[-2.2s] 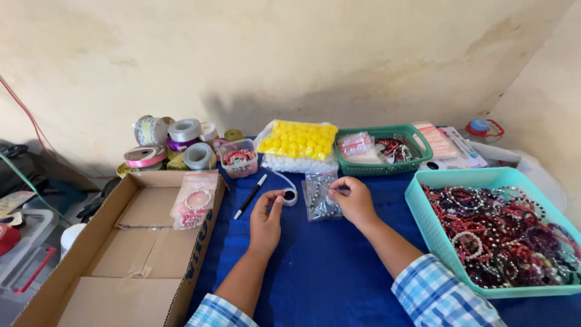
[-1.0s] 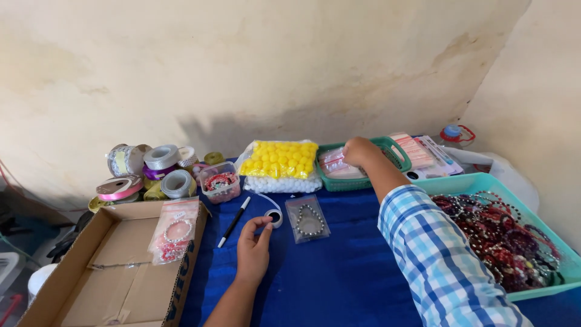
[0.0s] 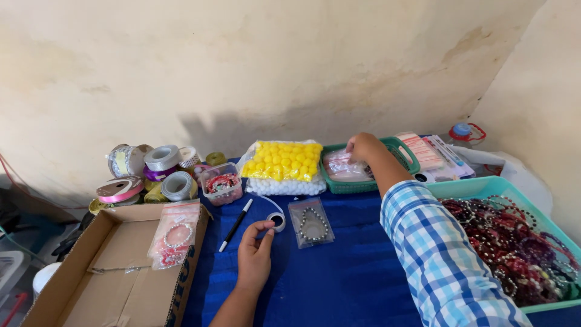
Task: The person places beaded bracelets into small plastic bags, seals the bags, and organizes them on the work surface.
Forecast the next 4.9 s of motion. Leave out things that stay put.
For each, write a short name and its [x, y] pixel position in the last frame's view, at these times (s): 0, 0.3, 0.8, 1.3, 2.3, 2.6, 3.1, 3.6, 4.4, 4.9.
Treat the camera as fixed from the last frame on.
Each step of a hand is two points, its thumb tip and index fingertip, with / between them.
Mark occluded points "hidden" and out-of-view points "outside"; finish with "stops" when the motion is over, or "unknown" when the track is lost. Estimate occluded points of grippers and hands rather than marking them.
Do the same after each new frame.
small clear zip bag: hidden [348, 161] [315, 185] [308, 228] [316, 241] [307, 235] [305, 238] [309, 253] stops
left hand: [272, 232]/[273, 226] [272, 232]/[273, 226] [280, 232]/[280, 228] [307, 250]/[307, 249] [298, 248]/[283, 218] [297, 244]/[293, 225] [293, 240]/[290, 230] [323, 271]/[301, 223] [316, 260]/[300, 231] [318, 262]/[301, 233]
right hand: [350, 164]/[351, 152] [347, 156]/[345, 154] [321, 184]/[324, 182] [309, 251]/[315, 250] [326, 241]/[332, 233] [333, 233]/[337, 230] [328, 230]/[328, 229] [315, 247]/[315, 242] [398, 233]/[400, 216] [441, 228]/[450, 225]

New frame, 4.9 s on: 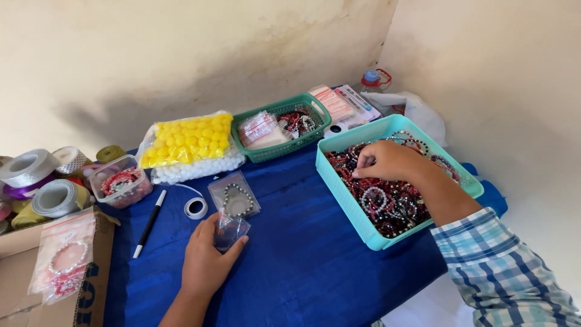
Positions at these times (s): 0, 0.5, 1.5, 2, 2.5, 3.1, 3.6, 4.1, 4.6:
small clear zip bag: [231, 232] [231, 231] [233, 235] [234, 239] [232, 250] [232, 250] [232, 250] [231, 243] [230, 242]
red beaded bracelet: [358, 177] [365, 164] [319, 169] [231, 222] [231, 217] [226, 232] [226, 220] [243, 201] [239, 204]
left hand: [244, 239]/[220, 214] [245, 238]/[221, 213] [242, 238]/[219, 210] [245, 241]/[223, 218] [219, 232]/[220, 228] [222, 227]/[232, 235] [231, 236]/[240, 225] [233, 234]/[214, 217] [231, 233]/[220, 215]
right hand: [355, 175]/[363, 171] [364, 152]/[363, 156] [323, 153]/[317, 149] [238, 217]/[235, 208] [249, 206]/[248, 195] [239, 218]/[240, 214] [235, 229]/[228, 219] [249, 204]/[253, 198] [249, 202]/[252, 196]

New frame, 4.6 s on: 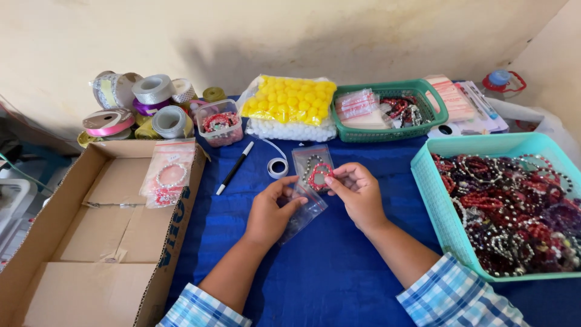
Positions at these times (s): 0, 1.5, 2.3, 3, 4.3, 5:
small clear zip bag: [302, 210] [297, 217] [311, 213] [317, 216] [318, 162] [318, 165]
red beaded bracelet: [320, 176] [299, 199] [310, 225] [316, 230] [319, 176] [322, 178]
left hand: [306, 201]/[298, 180] [300, 198]/[296, 187] [295, 190]/[299, 188] [304, 195]/[306, 194] [278, 182]/[281, 173] [279, 182]/[282, 175]
right hand: [330, 177]/[335, 172] [315, 193]/[308, 188] [322, 188]/[329, 171] [314, 195]/[322, 171] [326, 161]/[330, 150] [318, 184]/[324, 173]

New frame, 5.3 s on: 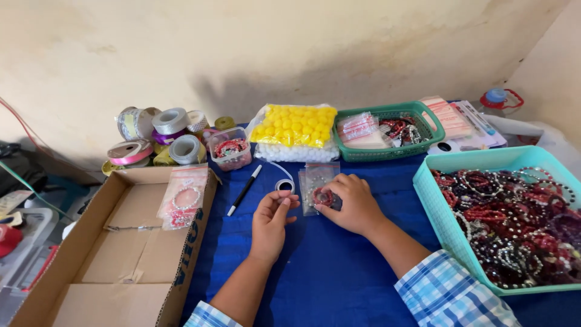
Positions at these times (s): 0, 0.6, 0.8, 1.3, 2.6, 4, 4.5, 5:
small clear zip bag: hidden hidden hidden hidden [357, 130] [360, 116] [302, 183] [308, 194]
left hand: [286, 200]/[289, 194] [287, 201]/[289, 194] [288, 202]/[290, 196] [288, 204]/[291, 197] [291, 204]/[293, 198] [317, 228]/[320, 203] [305, 214]/[304, 201] [309, 217]/[310, 218]
right hand: [319, 210]/[324, 195] [327, 192]/[336, 174] [343, 150]/[351, 137] [379, 127]/[382, 123] [367, 120]/[365, 119] [372, 100]/[368, 101] [311, 179]/[316, 177] [315, 220]/[320, 217]

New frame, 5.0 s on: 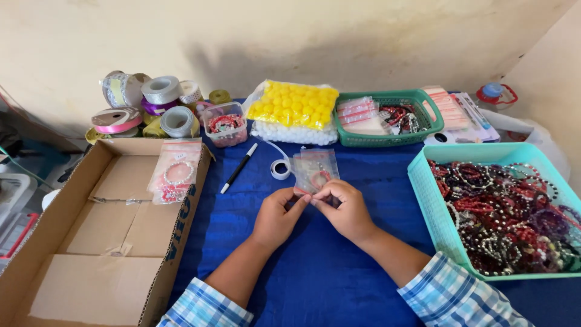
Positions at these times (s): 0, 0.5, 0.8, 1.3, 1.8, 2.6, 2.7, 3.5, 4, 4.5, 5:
small clear zip bag: [308, 175] [312, 178] [314, 186] [317, 189] [315, 184] [312, 204] [309, 204] [302, 201] [295, 196] stops
red and black beaded bracelet: hidden hidden hidden hidden hidden hidden hidden hidden hidden [497, 192] [508, 181]
left hand: [308, 198]/[309, 198] [309, 204]/[308, 202] [313, 213]/[310, 210] [301, 197]/[296, 190] [300, 195]/[297, 191] [305, 200]/[300, 194] [308, 202]/[302, 192] [299, 190]/[300, 178] [290, 186]/[292, 175] stops
right hand: [313, 201]/[319, 198] [316, 202]/[312, 194] [326, 190]/[324, 182] [332, 190]/[329, 188] [328, 187]/[332, 184] [327, 189]/[327, 185] [323, 193]/[322, 188] [352, 214]/[353, 193] [517, 177]/[519, 172] [498, 195]/[501, 190] [511, 174]/[513, 175]

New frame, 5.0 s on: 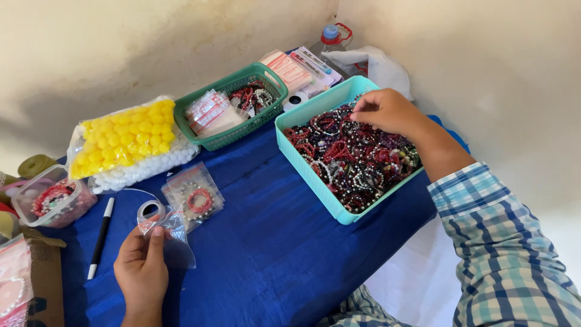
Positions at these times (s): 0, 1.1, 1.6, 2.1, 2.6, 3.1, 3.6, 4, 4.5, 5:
small clear zip bag: [172, 239] [173, 240] [174, 237] [178, 242] [181, 246] [199, 239] [203, 244] [203, 247] [201, 243] [183, 235]
red and black beaded bracelet: [355, 125] [219, 162] [154, 187] [168, 212] [176, 227] [196, 237] [202, 245] [202, 249] [200, 246] [185, 242]
left hand: [159, 231]/[157, 218] [161, 228]/[160, 217] [168, 228]/[159, 215] [173, 229]/[166, 215] [173, 227]/[173, 217] [174, 229]/[177, 223] [182, 228]/[188, 224] [183, 229]/[188, 226] [177, 229]/[184, 224] [152, 227]/[161, 220]
right hand: [354, 119]/[356, 118] [232, 147]/[220, 146] [170, 174]/[163, 171] [180, 197]/[170, 196] [176, 210]/[162, 205] [199, 212]/[195, 210] [196, 221]/[192, 218] [194, 224]/[191, 222] [194, 220]/[191, 219] [188, 238]/[189, 210]

